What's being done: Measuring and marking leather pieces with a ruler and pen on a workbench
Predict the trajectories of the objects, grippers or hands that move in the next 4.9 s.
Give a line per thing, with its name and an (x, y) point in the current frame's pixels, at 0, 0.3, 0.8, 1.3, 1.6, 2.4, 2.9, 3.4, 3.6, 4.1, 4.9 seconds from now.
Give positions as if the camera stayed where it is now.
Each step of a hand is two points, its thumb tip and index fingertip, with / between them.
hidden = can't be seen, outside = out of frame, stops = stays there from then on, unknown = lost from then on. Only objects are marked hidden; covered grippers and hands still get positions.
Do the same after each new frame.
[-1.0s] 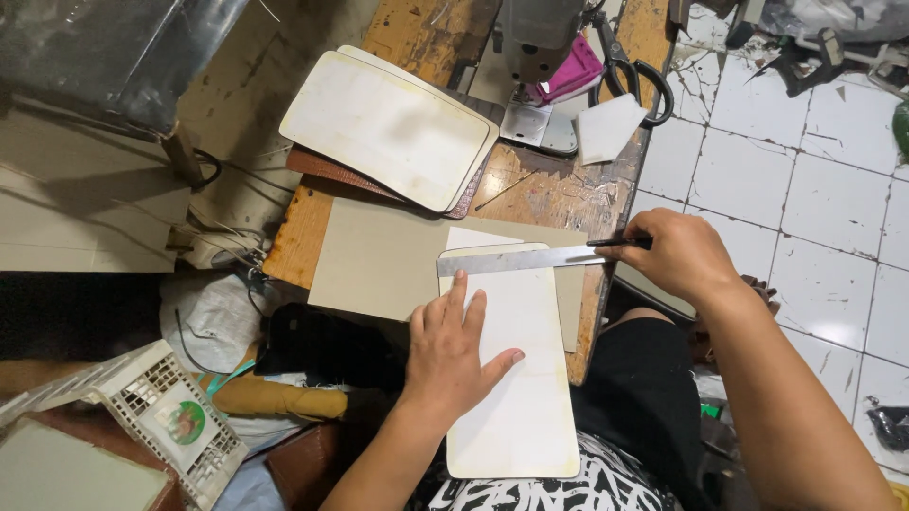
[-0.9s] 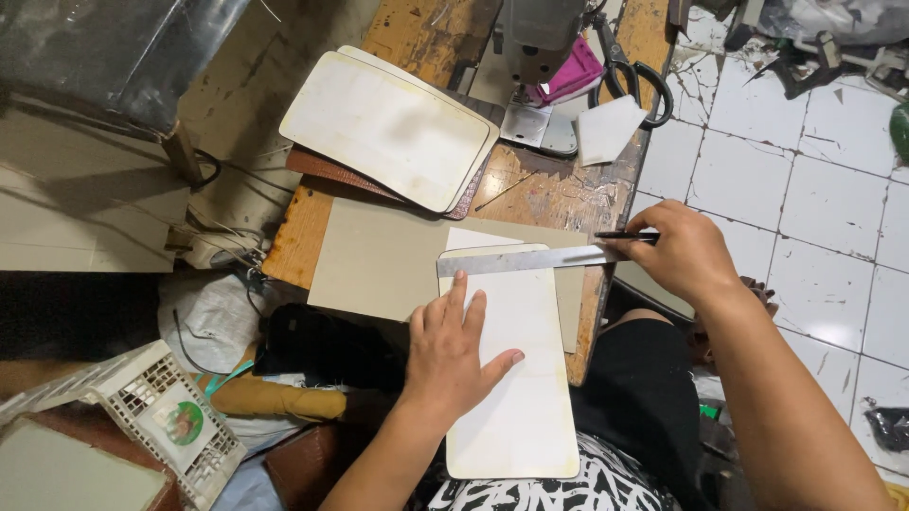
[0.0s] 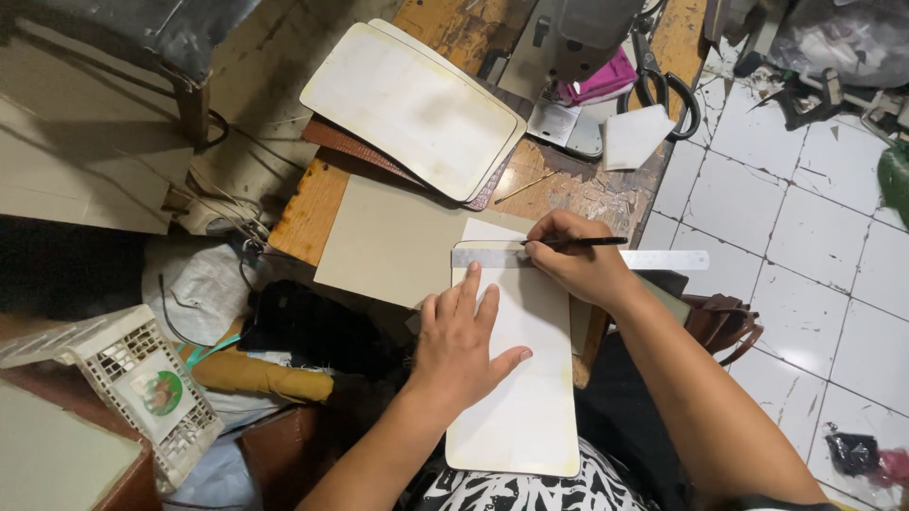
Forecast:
steel ruler: (579, 260) (578, 259) (578, 258) (578, 257) (579, 257) (584, 257) (581, 259) (571, 264) (573, 269) (581, 279) (736, 255)
black pen: (575, 243) (562, 246) (564, 242) (561, 242) (561, 243) (574, 230) (633, 261) (651, 279) (660, 287) (665, 310) (742, 318)
white rounded rectangular panel: (513, 356) (512, 354) (512, 354) (512, 354) (512, 354) (514, 356) (518, 359) (520, 367) (512, 366) (510, 366) (489, 362)
left hand: (529, 351)/(492, 289) (528, 351)/(493, 289) (529, 351)/(492, 289) (529, 350)/(492, 290) (529, 351)/(492, 289) (531, 351)/(495, 289) (527, 350)/(496, 290) (488, 338)/(467, 299) (460, 314)/(428, 280) (466, 301)/(477, 293) (566, 398)/(556, 397)
right hand: (526, 247)/(528, 239) (519, 252)/(522, 248) (519, 250)/(522, 244) (517, 248)/(520, 244) (519, 247)/(520, 244) (524, 232)/(527, 241) (618, 268)/(635, 253) (625, 273)/(644, 261) (628, 275)/(649, 266) (628, 318)/(661, 293) (710, 315)/(727, 307)

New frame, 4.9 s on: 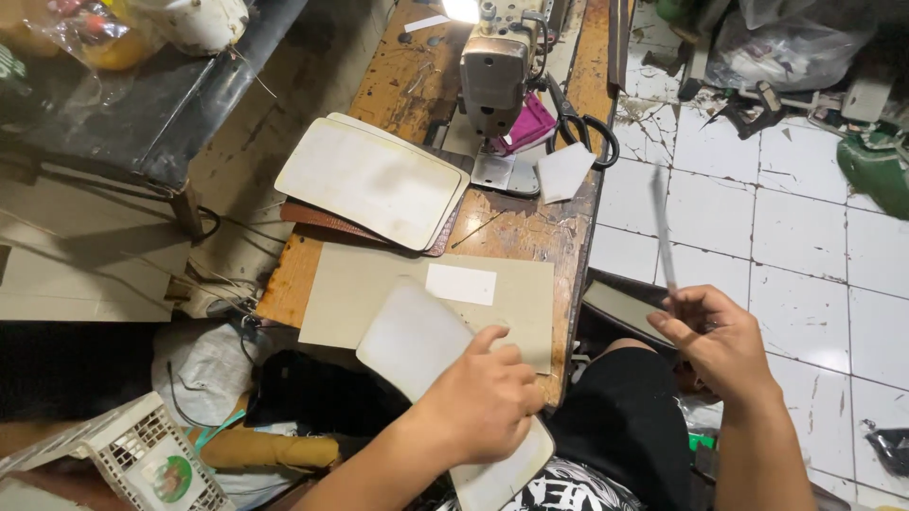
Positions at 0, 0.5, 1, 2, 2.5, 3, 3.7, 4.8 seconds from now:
steel ruler: (666, 258) (562, 293) (538, 297) (529, 290) (529, 290) (529, 290) (529, 289) (531, 300)
black pen: (685, 315) (646, 315) (606, 291) (587, 277) (587, 277) (586, 276) (585, 276) (586, 291)
white rounded rectangular panel: (453, 389) (481, 399) (482, 395) (483, 388) stops
left hand: (525, 411)/(519, 413) (549, 434)/(569, 448) (537, 424)/(526, 357) (510, 391)/(479, 328) stops
right hand: (656, 316)/(670, 307) (626, 304)/(626, 307) (589, 296)/(599, 288) (569, 283)/(581, 280) (570, 283)/(581, 277) (565, 286)/(581, 276) (564, 285)/(578, 275) (573, 303)/(588, 294)

